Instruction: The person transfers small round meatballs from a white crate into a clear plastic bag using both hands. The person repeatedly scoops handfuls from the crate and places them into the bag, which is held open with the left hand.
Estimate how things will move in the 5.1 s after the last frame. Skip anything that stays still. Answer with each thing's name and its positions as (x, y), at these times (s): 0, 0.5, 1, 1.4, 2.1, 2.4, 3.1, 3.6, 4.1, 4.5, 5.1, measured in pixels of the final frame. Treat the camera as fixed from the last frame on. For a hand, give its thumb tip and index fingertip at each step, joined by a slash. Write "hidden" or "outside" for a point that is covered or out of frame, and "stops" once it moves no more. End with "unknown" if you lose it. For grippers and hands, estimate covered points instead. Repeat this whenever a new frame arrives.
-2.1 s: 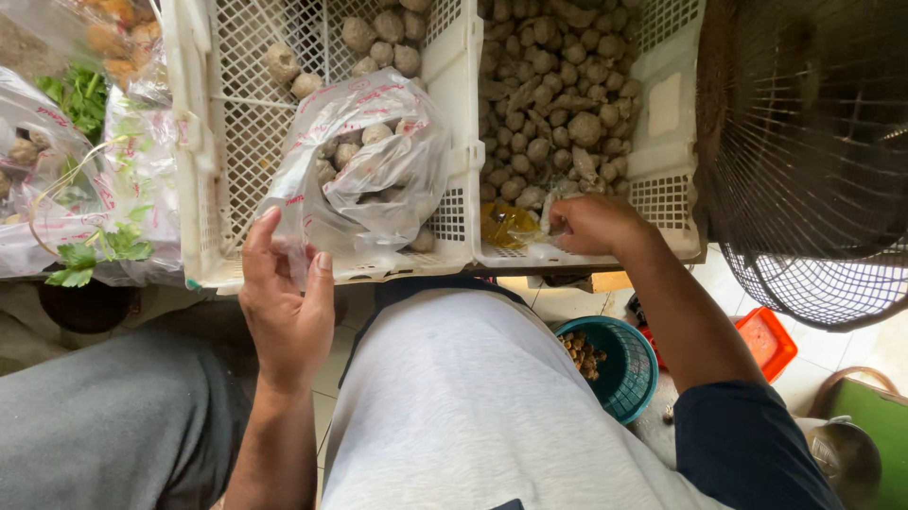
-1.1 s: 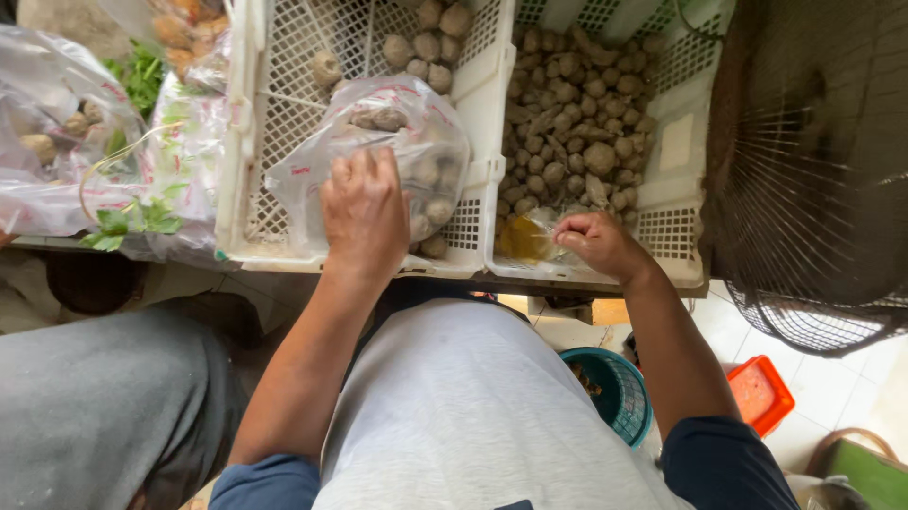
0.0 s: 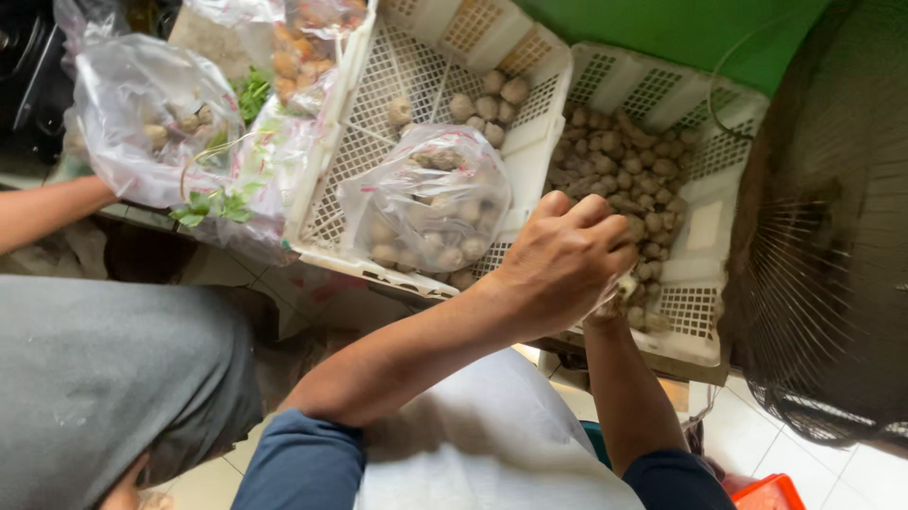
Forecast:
clear plastic bag of meatballs: (428, 201) (401, 182) (413, 179) (416, 211) (394, 210) (409, 212) (423, 211) (409, 197) (404, 179) (413, 171) (399, 172)
small pouch of yellow oil: (613, 293) (515, 269) (528, 276) (536, 250) (489, 234) (476, 246) (478, 200) (444, 192) (455, 167) (482, 176) (424, 151)
left hand: (615, 272)/(612, 267) (399, 192)/(380, 187) (420, 182)/(399, 148) (508, 286)/(508, 244) (473, 309)/(486, 273) (334, 219)/(323, 207) (403, 195)/(406, 143) (376, 250)/(343, 146) (351, 219)/(327, 134) (364, 220)/(345, 133) (319, 178)/(319, 113)
right hand: (563, 243)/(562, 202) (544, 265)/(500, 249) (544, 257)/(532, 223) (537, 231)/(524, 217) (481, 217)/(464, 228) (461, 223)/(442, 236) (472, 188)/(465, 186) (446, 181)/(447, 189) (456, 159)/(468, 160) (484, 174)/(492, 170) (424, 150)/(429, 150)

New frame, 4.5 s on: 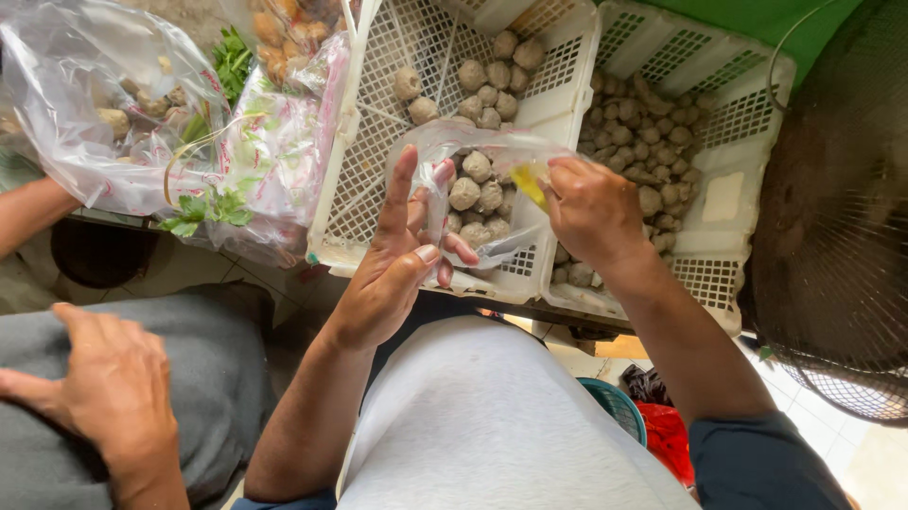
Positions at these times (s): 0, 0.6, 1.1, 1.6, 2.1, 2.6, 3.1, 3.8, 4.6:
clear plastic bag of meatballs: (480, 194) (464, 195) (472, 192) (483, 195) (486, 182) (485, 181) (496, 192) (522, 205) (513, 183)
small pouch of yellow oil: (531, 183) (468, 155) (520, 176) (526, 220) (622, 240) (553, 260) (557, 284) stops
left hand: (432, 255)/(406, 153) (383, 212)/(373, 127) (400, 215)/(392, 133) (400, 226)/(396, 144) (401, 242)/(416, 188) (397, 243)/(414, 192) (455, 257)/(471, 204) (482, 120)/(491, 68) outside
right hand: (540, 185)/(548, 180) (475, 158)/(478, 157) (523, 175)/(533, 178) (541, 206)/(530, 204) (658, 230)/(652, 225) (565, 252)/(552, 257) (566, 234)/(575, 213) (661, 147)/(643, 151) (627, 17)/(594, 45)

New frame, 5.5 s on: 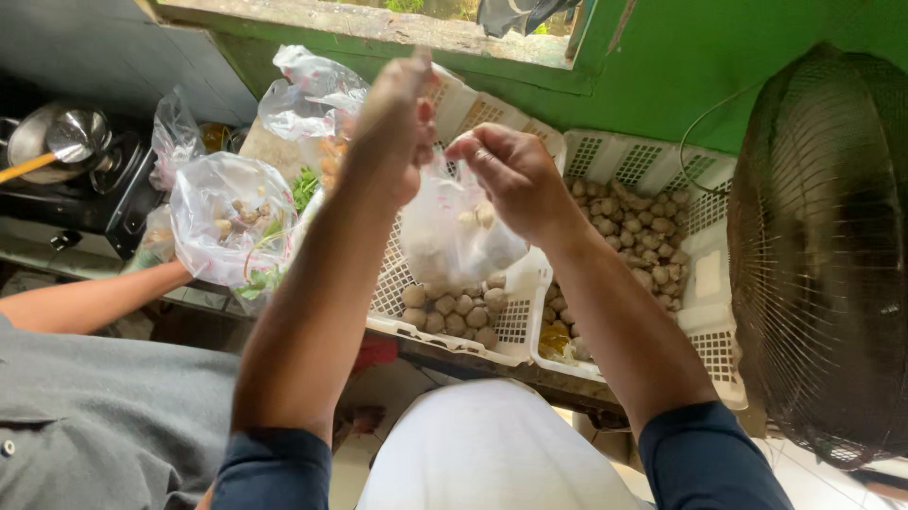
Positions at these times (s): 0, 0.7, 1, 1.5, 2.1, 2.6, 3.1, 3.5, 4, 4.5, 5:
clear plastic bag of meatballs: (460, 227) (448, 194) (453, 194) (460, 242) (461, 232) (490, 246) (457, 245) (457, 237) stops
handful of small meatballs: hidden hidden hidden hidden hidden hidden hidden hidden hidden (624, 257) (581, 252)
left hand: (422, 62)/(436, 85) (410, 71)/(422, 89) (400, 49)/(418, 65) (387, 228)/(395, 210) (387, 183)/(377, 140) (427, 311)/(407, 261) (392, 309)/(388, 307) (396, 278)/(373, 238) (393, 282)/(369, 237) stops
right hand: (472, 157)/(458, 168) (528, 110)/(511, 117) (493, 129)/(477, 139) (527, 221)/(513, 214) (523, 191)/(529, 153) (593, 272)/(582, 269) (585, 276)/(584, 275) (592, 271)/(593, 253) (566, 259)/(563, 246) (655, 234)/(623, 232) (573, 263)/(573, 251)

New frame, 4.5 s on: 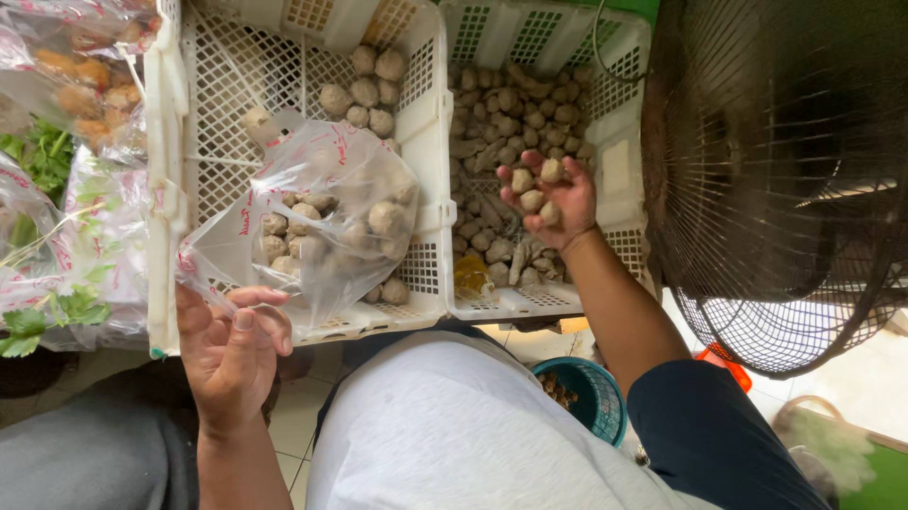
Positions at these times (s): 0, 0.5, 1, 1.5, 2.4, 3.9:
clear plastic bag of meatballs: (324, 222) (322, 218) (320, 217) (330, 217) (296, 249) (328, 214)
handful of small meatballs: (538, 191) (487, 184) (511, 193) (545, 205) hidden hidden
left hand: (243, 313)/(179, 258) (244, 307)/(182, 259) (243, 308)/(181, 254) (249, 313)/(187, 252) (223, 362)/(203, 267) (212, 332)/(190, 264)
right hand: (567, 159)/(533, 162) (481, 198)/(478, 183) (445, 205)/(449, 190) (580, 177)/(545, 166) (349, 194)/(341, 173) (485, 191)/(486, 185)

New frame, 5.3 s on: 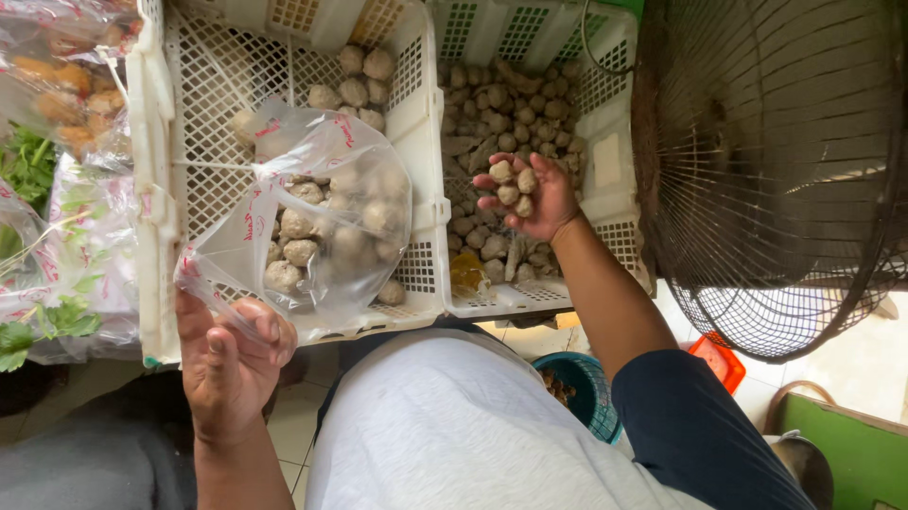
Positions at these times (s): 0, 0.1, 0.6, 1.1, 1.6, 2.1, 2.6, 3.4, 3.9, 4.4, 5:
clear plastic bag of meatballs: (324, 220) (323, 217) (313, 218) (309, 236) (305, 214) (327, 237) (331, 222) (321, 228) (321, 222) (320, 225) (323, 241)
handful of small meatballs: (514, 186) (517, 189) (468, 231) (411, 241) (310, 260) hidden hidden hidden hidden hidden hidden
left hand: (211, 336)/(185, 263) (209, 337)/(183, 264) (200, 344)/(173, 282) (210, 339)/(190, 265) (163, 382)/(205, 255) (265, 352)/(195, 279) (257, 346)/(184, 282) (248, 345)/(181, 279) (245, 339)/(183, 275) (240, 341)/(180, 277) (239, 339)/(191, 270)
right hand: (535, 157)/(500, 164) (544, 166)/(511, 169) (472, 244)/(470, 225) (490, 226)/(489, 219) (300, 229)/(270, 233) (452, 192)/(448, 197) (490, 133)/(497, 107) (531, 112)/(530, 116) (504, 135)/(496, 120) (486, 157)/(471, 140) (495, 159)/(478, 137)

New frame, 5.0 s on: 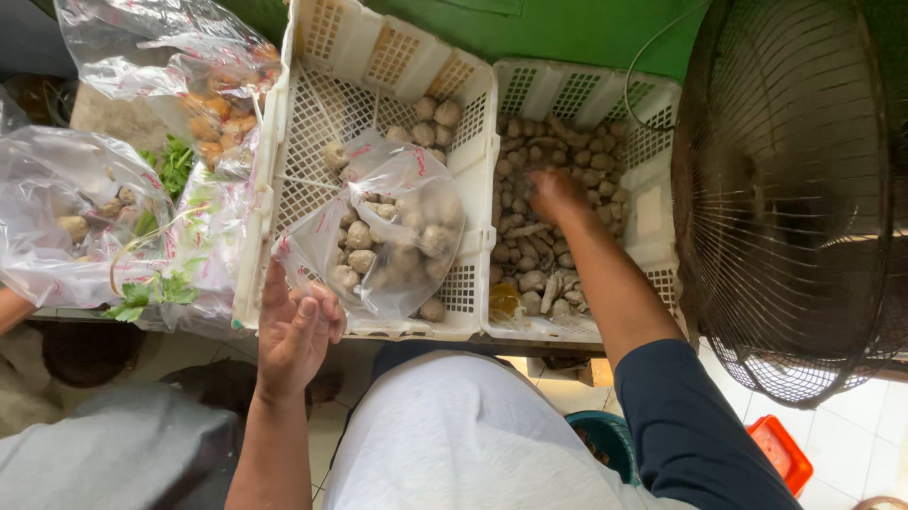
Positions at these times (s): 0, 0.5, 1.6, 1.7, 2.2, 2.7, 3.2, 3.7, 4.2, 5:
clear plastic bag of meatballs: (386, 231) (377, 231) (385, 230) (392, 230) (399, 215) (395, 214) stops
left hand: (308, 299)/(281, 239) (298, 303)/(269, 246) (253, 326)/(284, 249) (258, 330)/(286, 249) (271, 304)/(296, 239) (269, 308)/(294, 241) (272, 306)/(296, 241) (269, 308)/(287, 243) (273, 302)/(295, 239) (279, 306)/(301, 241)
right hand: (541, 191)/(529, 170) (528, 165)/(529, 157) (418, 242)/(409, 226) (472, 233)/(462, 238) (525, 168)/(533, 135) (538, 157)/(541, 147) (565, 155)/(556, 150) (511, 163)/(510, 155) (515, 168)/(510, 164) (525, 207)/(517, 197)

